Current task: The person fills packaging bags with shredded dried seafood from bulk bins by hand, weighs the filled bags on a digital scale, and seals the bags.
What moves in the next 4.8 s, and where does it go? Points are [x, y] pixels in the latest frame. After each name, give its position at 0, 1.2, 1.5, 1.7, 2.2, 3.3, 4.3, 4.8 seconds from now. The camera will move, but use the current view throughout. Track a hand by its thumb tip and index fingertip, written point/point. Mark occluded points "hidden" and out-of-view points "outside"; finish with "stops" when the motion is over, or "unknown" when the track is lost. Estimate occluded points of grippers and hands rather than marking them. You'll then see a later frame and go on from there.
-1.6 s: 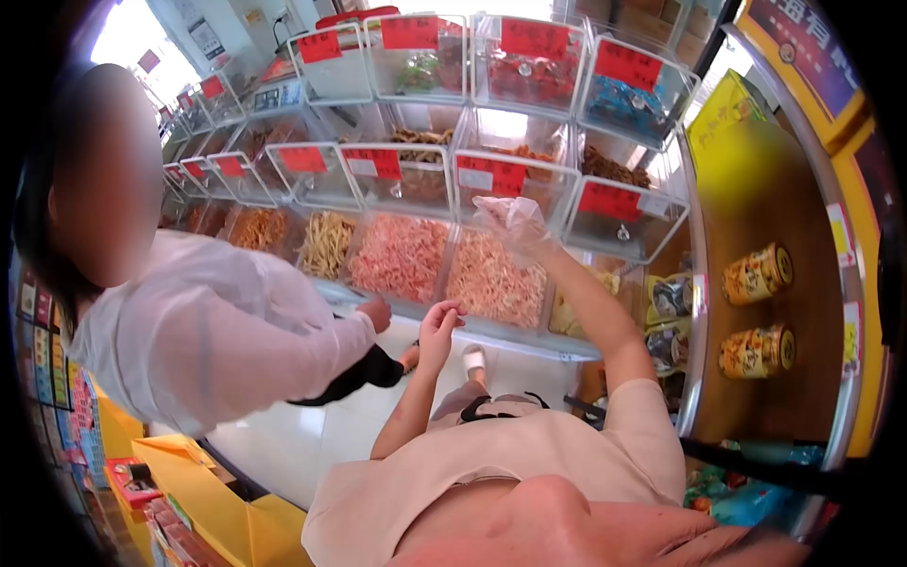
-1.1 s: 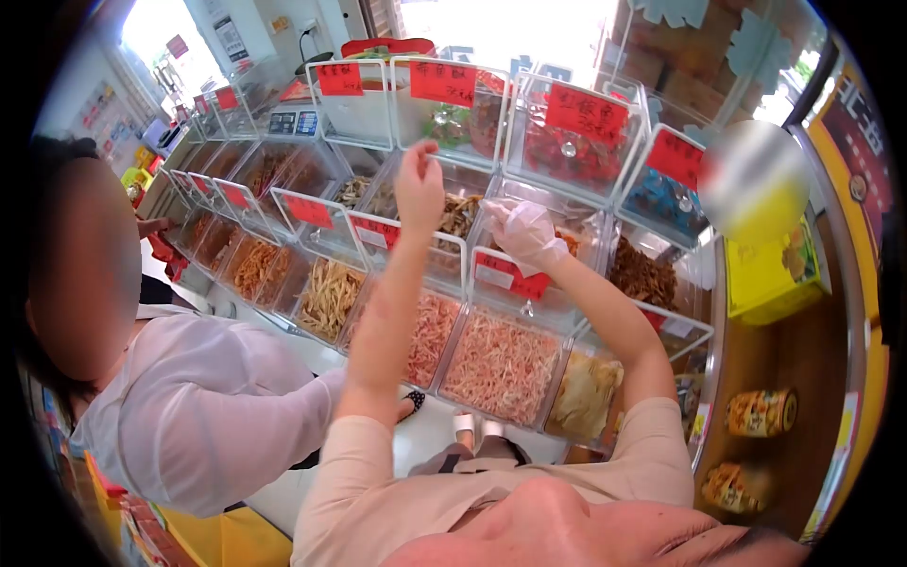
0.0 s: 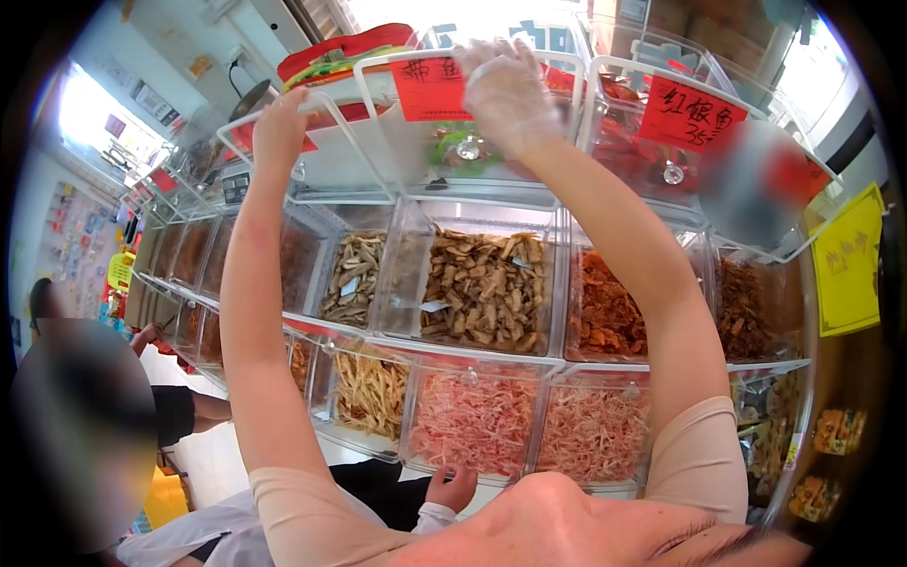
red and silver packaging bag: hidden hidden hidden [270, 121] hidden [645, 536] outside [739, 556]
clear bin lid with red label: [305, 149] [285, 173] [281, 175] [274, 180] hidden [310, 154] stops
left hand: [310, 113]/[303, 92] [292, 150]/[283, 133] stops
right hand: [468, 76]/[455, 55] [326, 120]/[327, 115] [327, 121]/[333, 115] [296, 102]/[302, 96] unknown

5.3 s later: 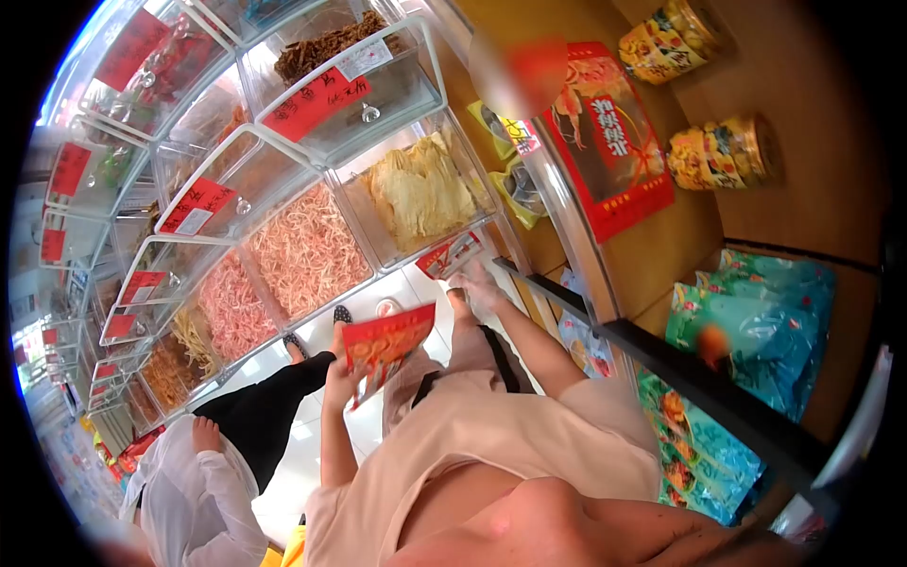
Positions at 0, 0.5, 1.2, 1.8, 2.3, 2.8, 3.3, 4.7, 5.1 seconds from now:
red and silver packaging bag: [385, 347] [365, 369] [312, 326] [272, 388] [281, 352] [314, 339] [274, 381] [296, 384] [302, 366]
red and silver packaging bag: [451, 255] [446, 262] [618, 49] [599, 128] stops
left hand: [370, 366]/[370, 361] [354, 382]/[353, 377] [296, 350]/[301, 342] [283, 383]/[286, 372] [244, 422]/[218, 389] [276, 371]/[267, 336] [282, 378]/[288, 378] [308, 361]/[311, 369] [319, 360]/[324, 366]
right hand: [460, 275]/[462, 259] [458, 255]/[468, 248] [685, 130]/[680, 118] [285, 365]/[254, 343] [299, 316]/[295, 300] [316, 308]/[306, 293] [281, 390]/[255, 358] [315, 366]/[291, 361] [351, 356]/[339, 345]

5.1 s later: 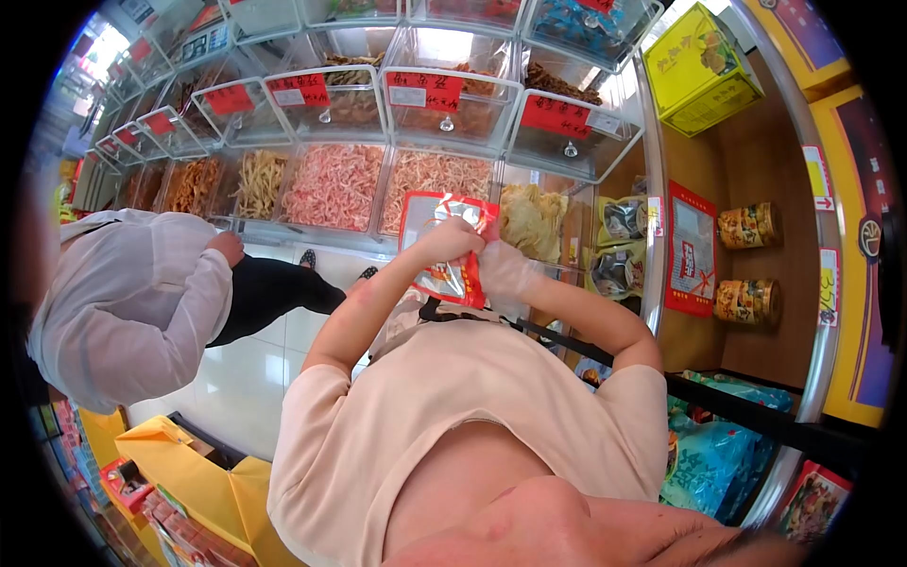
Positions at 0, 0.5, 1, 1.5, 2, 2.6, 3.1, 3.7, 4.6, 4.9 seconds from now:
red and silver packaging bag: [445, 248] [495, 247] [462, 279] [345, 253] [360, 235] [345, 223] [339, 232] [339, 235] [351, 205] [355, 209]
handful of pale shredded dried seafood: hidden hidden hidden hidden hidden [441, 208] [431, 181] [425, 180] [425, 166] [420, 175]
left hand: [484, 249]/[476, 258] [541, 285]/[528, 287] [509, 301]/[521, 252] [360, 251]/[348, 232] [374, 240]/[356, 217] [374, 224]/[356, 198] [378, 227]/[361, 199] [380, 228]/[366, 201] [398, 205]/[381, 172] [405, 206]/[391, 177]
right hand: [487, 271]/[478, 259] [512, 299]/[509, 293] [475, 293]/[474, 291] [426, 191]/[437, 175] [427, 224]/[437, 193] [443, 209]/[441, 201] [439, 180]/[437, 168] [413, 199]/[414, 164] [440, 169]/[424, 147] [430, 177]/[417, 167]

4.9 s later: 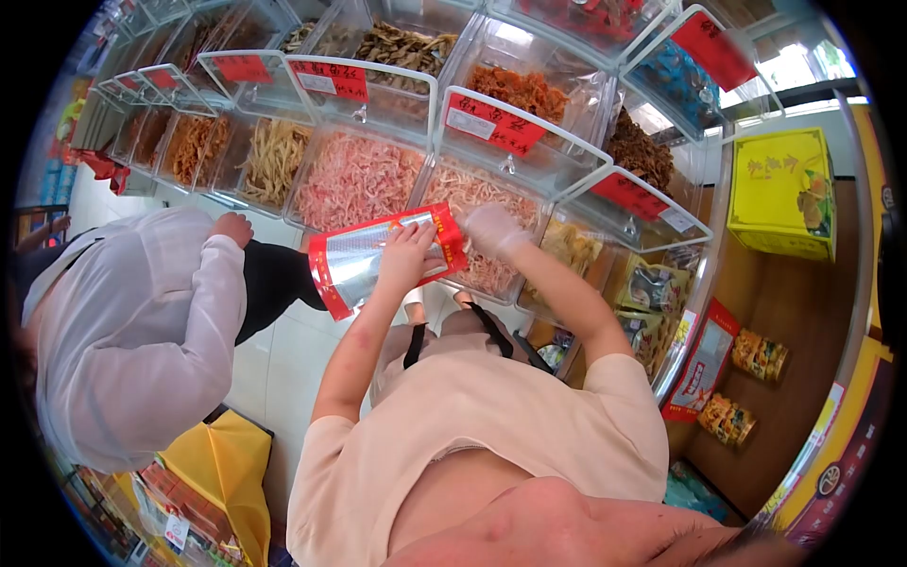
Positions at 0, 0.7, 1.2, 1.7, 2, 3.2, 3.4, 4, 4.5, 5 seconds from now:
red and silver packaging bag: [383, 258] [392, 249] [398, 246] [396, 245] [412, 247] [414, 240] [423, 240] [416, 225] [417, 176] [379, 260]
handful of pale shredded dried seafood: [465, 227] [449, 228] [482, 225] [464, 235] [465, 238] [468, 221] [450, 232] [422, 240] [412, 208] [379, 264]
left hand: [441, 265]/[432, 227] [447, 252]/[439, 214] [446, 245]/[442, 218] [445, 255]/[445, 219] [462, 250]/[464, 211] [452, 250]/[442, 216] [461, 256]/[450, 217] [413, 258]/[398, 221] [451, 240]/[421, 202] [390, 283]/[356, 255]
right hand: [475, 232]/[462, 216] [444, 242]/[431, 232] [481, 248]/[487, 206] [469, 245]/[461, 229] [452, 245]/[445, 234] [478, 231]/[474, 224] [461, 244]/[459, 238] [466, 284]/[466, 264] [418, 239]/[413, 224] [494, 239]/[499, 223]

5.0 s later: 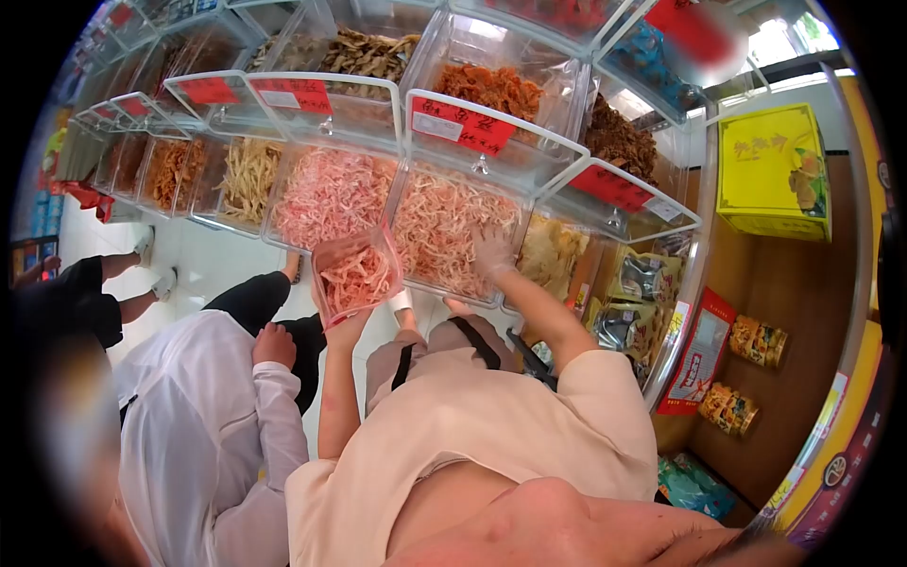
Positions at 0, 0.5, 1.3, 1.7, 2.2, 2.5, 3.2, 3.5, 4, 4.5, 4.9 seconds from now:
red and silver packaging bag: [356, 275] [375, 254] [375, 252] [392, 250] [405, 248] [392, 245] [359, 216] [293, 167] [267, 116] [406, 35] [320, 18]
handful of pale shredded dried seafood: [356, 279] [373, 261] hidden hidden hidden hidden hidden [294, 166] [266, 122] [402, 56] [314, 43]
left hand: [368, 298]/[332, 272] [374, 289]/[327, 258] [369, 286]/[331, 256] [378, 276]/[350, 244] [406, 281]/[371, 241] [399, 279]/[359, 242] [371, 257]/[321, 215] [319, 229]/[291, 189] [254, 184]/[219, 122] [132, 459]/[133, 457] unknown
right hand: [473, 242]/[478, 226] [463, 242]/[460, 227] [470, 233]/[472, 220] [478, 230]/[470, 205] [422, 261]/[409, 255] [433, 284]/[408, 273] [379, 248]/[350, 207] [366, 128]/[358, 68] [305, 88]/[308, 98] outside/[452, 9] outside

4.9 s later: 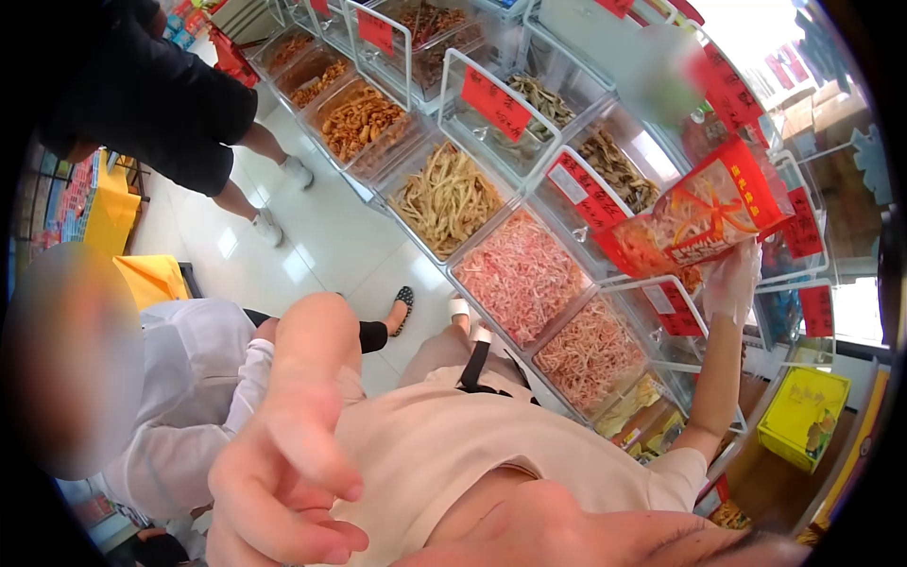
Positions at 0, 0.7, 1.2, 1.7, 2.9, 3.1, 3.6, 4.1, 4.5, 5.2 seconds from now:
red and silver packaging bag: [697, 213] [518, 21] outside outside outside [446, 110] [520, 279] [570, 302] [588, 314] [583, 313]
handful of pale shredded dried seafood: [680, 224] [515, 38] outside outside outside [450, 108] [519, 279] hidden hidden hidden
left hand: [373, 564]/outside [262, 89]/[268, 86] [285, 135]/[289, 133] [286, 204]/[287, 202] [343, 37]/[374, 11] [393, 148]/[423, 136] [496, 289]/[531, 242] [541, 299]/[576, 270] [567, 304]/[607, 298] [561, 311]/[597, 293]
right hand: [742, 234]/[739, 226] outside/[561, 6] outside outside outside [464, 111]/[458, 107] [586, 345]/[615, 348] [591, 355]/[598, 350] [616, 363]/[620, 354] [584, 335]/[574, 332]

